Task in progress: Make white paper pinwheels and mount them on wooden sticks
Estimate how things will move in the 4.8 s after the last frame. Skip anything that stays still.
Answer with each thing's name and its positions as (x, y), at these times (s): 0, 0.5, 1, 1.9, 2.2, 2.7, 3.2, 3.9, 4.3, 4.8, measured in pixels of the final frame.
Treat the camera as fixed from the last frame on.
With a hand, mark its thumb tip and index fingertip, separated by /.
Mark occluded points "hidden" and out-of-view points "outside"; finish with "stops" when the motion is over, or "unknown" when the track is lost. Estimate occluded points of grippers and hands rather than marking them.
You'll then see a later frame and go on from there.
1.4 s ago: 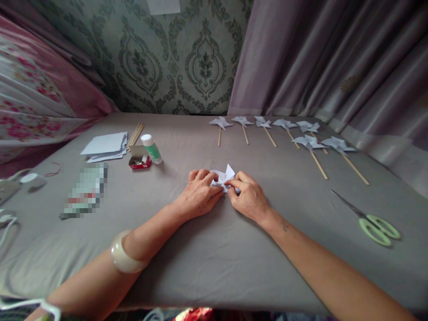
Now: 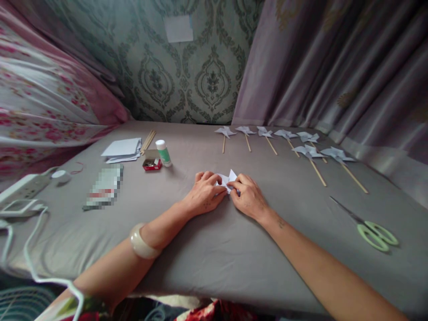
left hand: (227, 194)/(227, 194) (226, 189)/(225, 190) (220, 181)/(219, 186) (222, 192)/(226, 191) (223, 194)/(226, 194) (224, 194)/(228, 192) (224, 194)/(231, 193) (224, 195)/(231, 193) (223, 194)/(229, 194) (215, 187)/(222, 187)
right hand: (234, 189)/(226, 186) (231, 190)/(228, 194) (236, 186)/(226, 184) (230, 193)/(227, 195) (230, 190)/(229, 188) (229, 191)/(231, 184) (228, 191)/(232, 182) (236, 188)/(230, 187) (233, 191)/(226, 190) (227, 190)/(227, 193)

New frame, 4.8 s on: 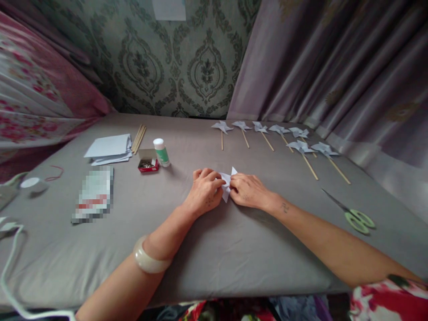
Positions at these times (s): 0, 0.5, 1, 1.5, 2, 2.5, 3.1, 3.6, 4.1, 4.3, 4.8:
left hand: (221, 187)/(227, 186) (216, 180)/(222, 180) (213, 179)/(219, 179) (213, 180)/(219, 180) (209, 175)/(215, 175) (203, 163)/(205, 162) (140, 156)/(143, 155) (148, 161)/(148, 161) (147, 167)/(145, 168) (150, 166)/(146, 165) (148, 165)/(148, 164)
right hand: (232, 189)/(231, 192) (239, 184)/(231, 185) (238, 186)/(230, 185) (233, 189)/(233, 192) (245, 177)/(236, 178) (249, 179)/(248, 186) (248, 182)/(247, 184) (250, 179)/(252, 182) stops

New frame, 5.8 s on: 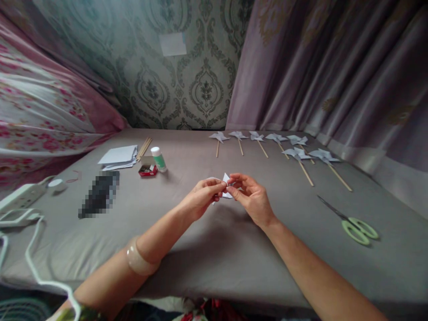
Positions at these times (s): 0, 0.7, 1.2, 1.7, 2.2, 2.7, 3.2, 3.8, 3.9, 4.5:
left hand: (231, 186)/(227, 189) (147, 186)/(149, 187) (114, 196)/(102, 192) (121, 190)/(116, 189) (212, 183)/(211, 181) (150, 189)/(151, 191) (110, 197)/(93, 194) (126, 185)/(128, 193) (153, 186)/(154, 192) (212, 181)/(208, 181)
right hand: (227, 189)/(229, 178) (229, 188)/(231, 186) (230, 187)/(233, 185) (233, 186)/(236, 183) (236, 185)/(240, 183) (235, 187)/(237, 185) (234, 189)/(239, 187) (235, 188)/(239, 186) (235, 188)/(239, 186) (235, 181)/(238, 185)

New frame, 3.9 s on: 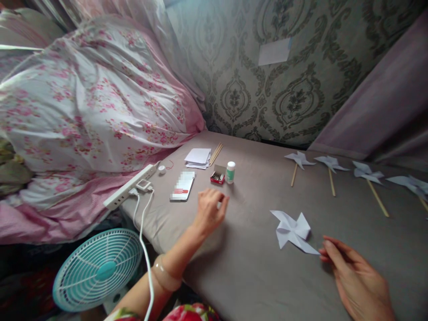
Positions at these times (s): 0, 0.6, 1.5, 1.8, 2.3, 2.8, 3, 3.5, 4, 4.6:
white paper pinwheel: (293, 231) (294, 229) (294, 227) (286, 207) (279, 193) (280, 192) (280, 193) stops
left hand: (227, 198)/(225, 203) (284, 214)/(278, 210) (285, 214)/(288, 215) (279, 196)/(273, 194) (268, 186)/(263, 184) (276, 194)/(269, 186) (282, 196)/(274, 189) (281, 194)/(276, 193) (285, 196)/(280, 199) (285, 197)/(281, 197)
right hand: (323, 243)/(325, 239) (326, 236)/(324, 237) (331, 235)/(328, 235) (334, 221)/(332, 220) (290, 197)/(288, 198) stops

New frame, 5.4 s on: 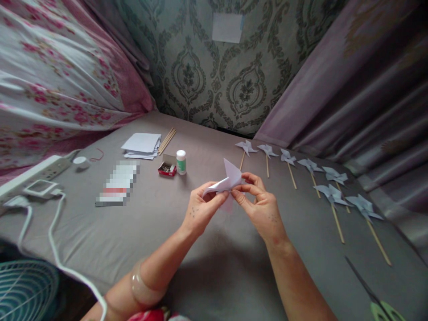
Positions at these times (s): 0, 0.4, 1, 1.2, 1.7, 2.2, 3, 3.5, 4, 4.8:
white paper pinwheel: (229, 185) (229, 185) (230, 187) (232, 188) (233, 193) (231, 194) (231, 197) (229, 199) (229, 199) (229, 194)
left hand: (231, 192)/(229, 188) (234, 193)/(230, 190) (236, 196)/(232, 193) (236, 196)/(233, 194) (237, 200)/(235, 196) (235, 199)/(233, 196) (235, 199)/(230, 199) (234, 200)/(229, 200) (233, 199)/(228, 199) (230, 192)/(228, 192)
right hand: (233, 191)/(232, 192) (233, 190)/(233, 192) (233, 192)/(237, 178) (233, 193)/(233, 189) (233, 197)/(231, 193) (232, 197)/(230, 193) (230, 199)/(229, 195) (229, 199)/(228, 197) (228, 197)/(227, 196) (230, 196)/(227, 191)

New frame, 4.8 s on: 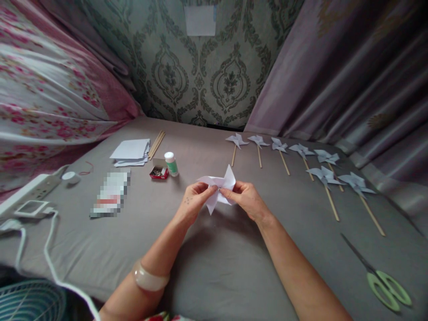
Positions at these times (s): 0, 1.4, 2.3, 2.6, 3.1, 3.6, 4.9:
white paper pinwheel: (219, 190) (229, 186) (227, 187) (226, 187) (243, 175) (322, 162) (322, 174)
small metal thumbtack: (219, 190) (230, 186) (227, 187) (227, 187) hidden hidden hidden
wooden stick: hidden hidden (157, 141) (155, 125) (206, 138) (271, 182) (293, 188)
left hand: (220, 187)/(219, 188) (148, 145)/(149, 146) (159, 149)/(157, 147) (155, 128)/(153, 128) (212, 137)/(213, 132) (289, 170)/(287, 162) (314, 188)/(315, 184)
right hand: (220, 191)/(218, 187) (230, 188)/(232, 185) (228, 187)/(227, 185) (227, 187)/(227, 184) (248, 177)/(246, 175) (327, 164)/(314, 168) (319, 167)/(313, 175)

